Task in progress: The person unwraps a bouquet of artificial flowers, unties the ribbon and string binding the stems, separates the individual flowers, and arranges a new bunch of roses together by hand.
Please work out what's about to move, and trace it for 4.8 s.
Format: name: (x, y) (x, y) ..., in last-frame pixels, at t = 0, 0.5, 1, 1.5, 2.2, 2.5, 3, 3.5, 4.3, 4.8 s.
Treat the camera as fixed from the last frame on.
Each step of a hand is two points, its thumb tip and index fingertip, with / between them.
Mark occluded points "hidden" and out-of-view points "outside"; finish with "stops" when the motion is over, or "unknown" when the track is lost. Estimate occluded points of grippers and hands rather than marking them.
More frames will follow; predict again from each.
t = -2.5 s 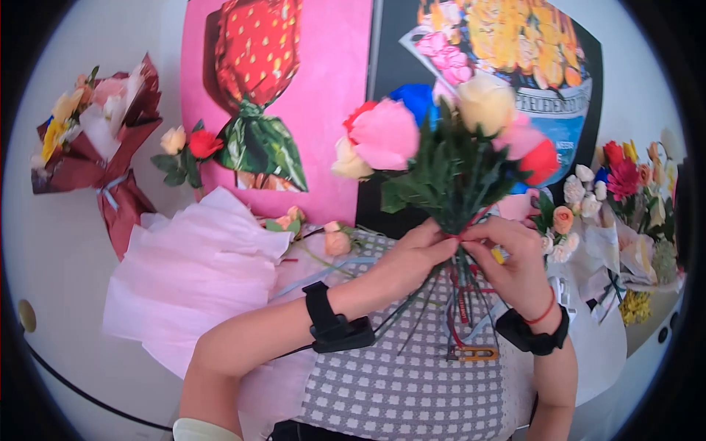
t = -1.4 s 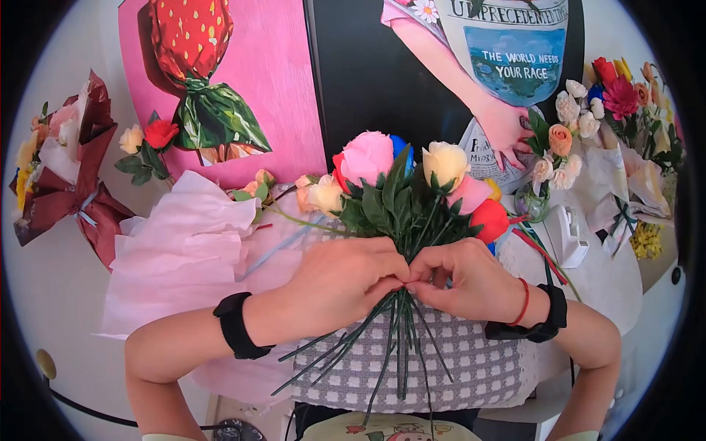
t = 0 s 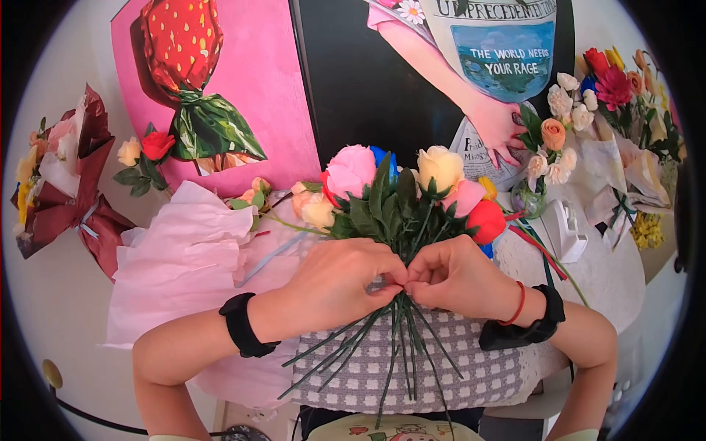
thin red ribbon: (404, 288) (400, 290) (401, 290) (401, 290) (402, 287) (404, 297) (405, 307) (404, 311) (402, 293) (397, 294)
left hand: (391, 290)/(395, 280) (384, 291)/(388, 284) (386, 290)/(395, 282) (388, 292)/(394, 283) (390, 288)/(406, 278) (393, 297)/(421, 287) (382, 294)/(398, 287) (375, 304)/(396, 299) (395, 290)/(403, 285) (379, 295)/(381, 288)
right hand: (412, 291)/(412, 286) (412, 292)/(411, 289) (411, 292)/(411, 287) (416, 294)/(413, 287) (415, 296)/(415, 286) (422, 295)/(416, 282) (430, 308)/(424, 299) (433, 321)/(433, 307) (421, 298)/(426, 292) (417, 299)/(419, 293)

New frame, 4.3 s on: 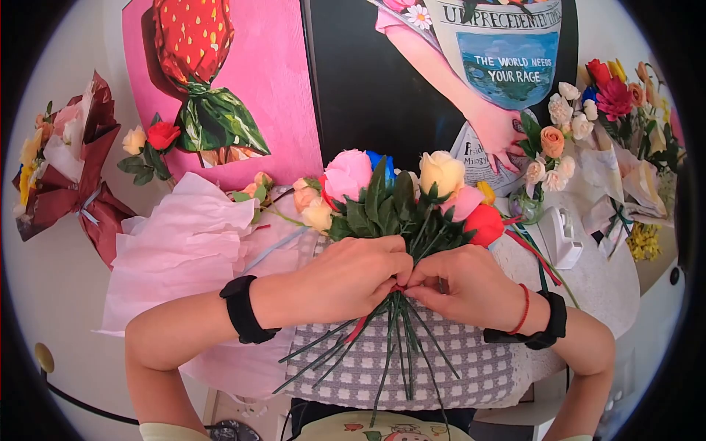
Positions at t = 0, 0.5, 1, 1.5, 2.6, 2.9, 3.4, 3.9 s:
left hand: (391, 285)/(399, 280) (376, 289)/(377, 283) (379, 290)/(386, 281) (367, 293)/(378, 285) (376, 291)/(389, 282) (376, 289)/(381, 284) (379, 290)/(381, 285) (350, 311)/(362, 299)
right hand: (416, 294)/(421, 289) (412, 295)/(415, 289) (413, 299)/(418, 293) (428, 306)/(433, 302) (417, 295)/(417, 288) (416, 298)/(419, 292) (440, 315)/(434, 311) (429, 308)/(427, 303)

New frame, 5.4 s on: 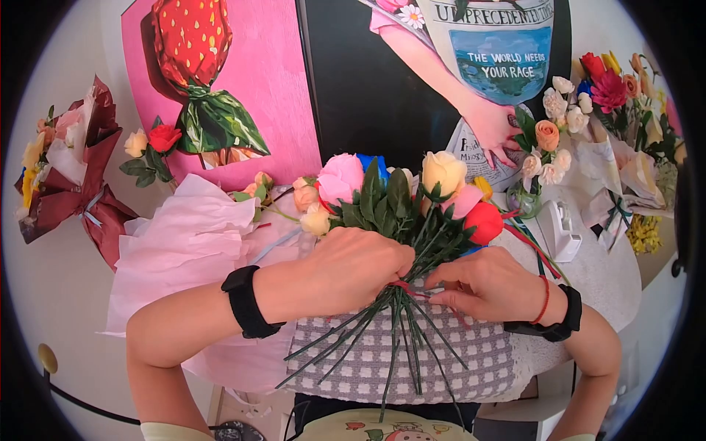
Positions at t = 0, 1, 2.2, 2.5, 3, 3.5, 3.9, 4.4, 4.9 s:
bunch of artificial roses: (402, 215) (400, 216) (412, 207) (412, 208) (414, 209) (420, 209) (418, 214) (413, 215) (409, 216)
thin red ribbon: (402, 287) (398, 284) (404, 257) (410, 259) (408, 267) (414, 276) (407, 277) (397, 275) (402, 282)
left hand: (389, 280)/(388, 274) (371, 284)/(371, 281) (387, 268)/(406, 276) (409, 262)/(400, 288) (402, 279)/(389, 296) (405, 281)/(393, 269) (366, 276)/(364, 272) (371, 268)/(372, 268) (371, 234)/(379, 203)
right hand: (440, 305)/(436, 288) (421, 291)/(421, 281) (419, 288)/(407, 292) (426, 271)/(412, 274) (432, 273)/(427, 271) (423, 262)/(415, 261) (430, 268)/(426, 263) (424, 286)/(424, 281) (423, 290)/(426, 284)

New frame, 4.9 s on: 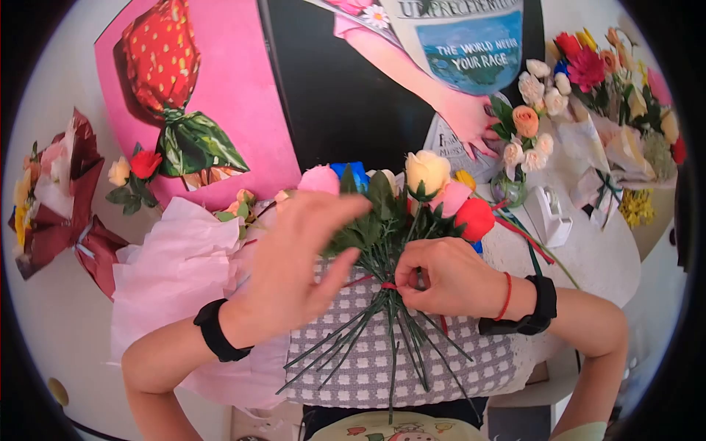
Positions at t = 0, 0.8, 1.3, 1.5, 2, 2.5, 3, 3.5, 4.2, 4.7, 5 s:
bunch of artificial roses: (388, 220) (375, 230) (375, 226) (380, 227) (398, 222) (401, 218) (396, 216) (387, 218) (383, 220) (381, 215) (381, 213)
left hand: (348, 244)/(352, 213) (378, 288)/(376, 286) (362, 291)/(364, 286) (363, 292)/(368, 287) (359, 305)/(374, 288) (366, 295)/(376, 271) (365, 301)/(379, 276) (358, 282)/(358, 283) (339, 292)/(350, 284) (368, 281)/(368, 272) (374, 283)/(372, 271)
right hand: (410, 293)/(413, 286) (403, 290)/(400, 282) (403, 294)/(401, 284) (413, 299)/(411, 291) (421, 300)/(418, 306) (415, 293)/(409, 294) (411, 295)/(404, 291) (412, 292)/(406, 295) (402, 308)/(406, 293) (404, 279)/(402, 273) (404, 279)/(402, 275)

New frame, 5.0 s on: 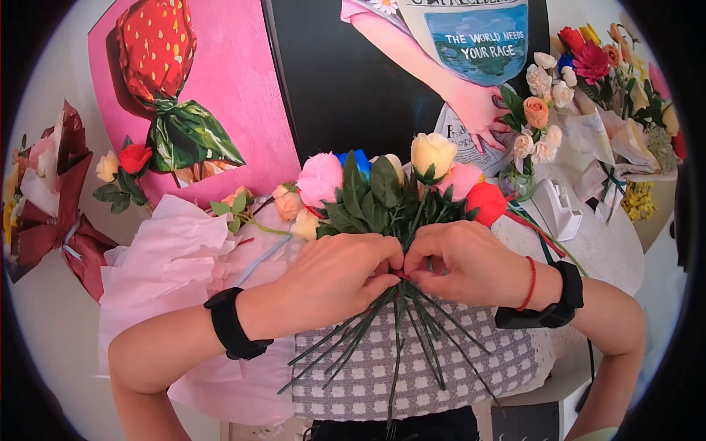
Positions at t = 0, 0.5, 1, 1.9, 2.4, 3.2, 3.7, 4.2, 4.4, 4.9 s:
bunch of artificial roses: (397, 204) (398, 202) (403, 208) (403, 210) (393, 214) (421, 217) (423, 215) (424, 230) (412, 226) (401, 229)
thin red ribbon: (400, 275) (406, 275) (391, 280) (402, 281) (424, 211) (605, 167) (574, 226) stops
left hand: (391, 282)/(388, 269) (391, 276)/(388, 268) (355, 285)/(351, 283) (395, 326)/(379, 290) (397, 325)/(375, 296) (398, 320)/(365, 309) (395, 291)/(376, 301) (453, 296)/(435, 295) (451, 323)/(437, 311) (410, 279)/(390, 298)
right hand: (424, 276)/(421, 272) (403, 244)/(393, 246) (416, 274)/(415, 267) (412, 279)/(416, 276) (427, 174)/(422, 159) (612, 118)/(605, 109) (519, 271)/(517, 248) (451, 241)/(434, 271) (472, 248)/(452, 243) (476, 266)/(467, 243)

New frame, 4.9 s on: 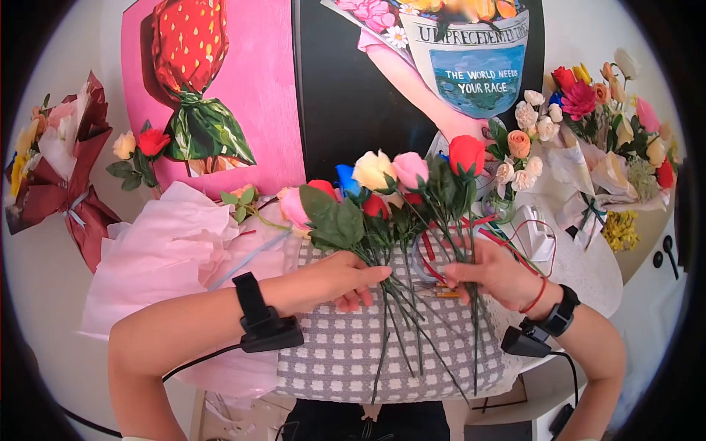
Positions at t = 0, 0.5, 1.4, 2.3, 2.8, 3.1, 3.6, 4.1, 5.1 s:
bunch of artificial roses: (386, 220) (389, 210) (381, 119) (347, 128) (305, 210) (314, 203) (288, 215) stops
single red rose: hidden hidden hidden hidden hidden hidden hidden (272, 195) (243, 17)
left hand: (391, 273)/(373, 292) (404, 255)/(403, 260) (383, 179)/(382, 164) (360, 181)/(368, 192) (296, 240)/(311, 294) (270, 229)/(282, 247) (329, 190)/(324, 175) (436, 259)/(429, 255) (268, 91)/(308, 94)
right hand: (448, 266)/(443, 250) (416, 276)/(406, 272) (398, 202)/(381, 185) (389, 202)/(379, 165) (354, 236)/(356, 209) (362, 211)/(373, 207) (382, 222)/(378, 210) (389, 230)/(386, 224) (364, 227)/(369, 221)

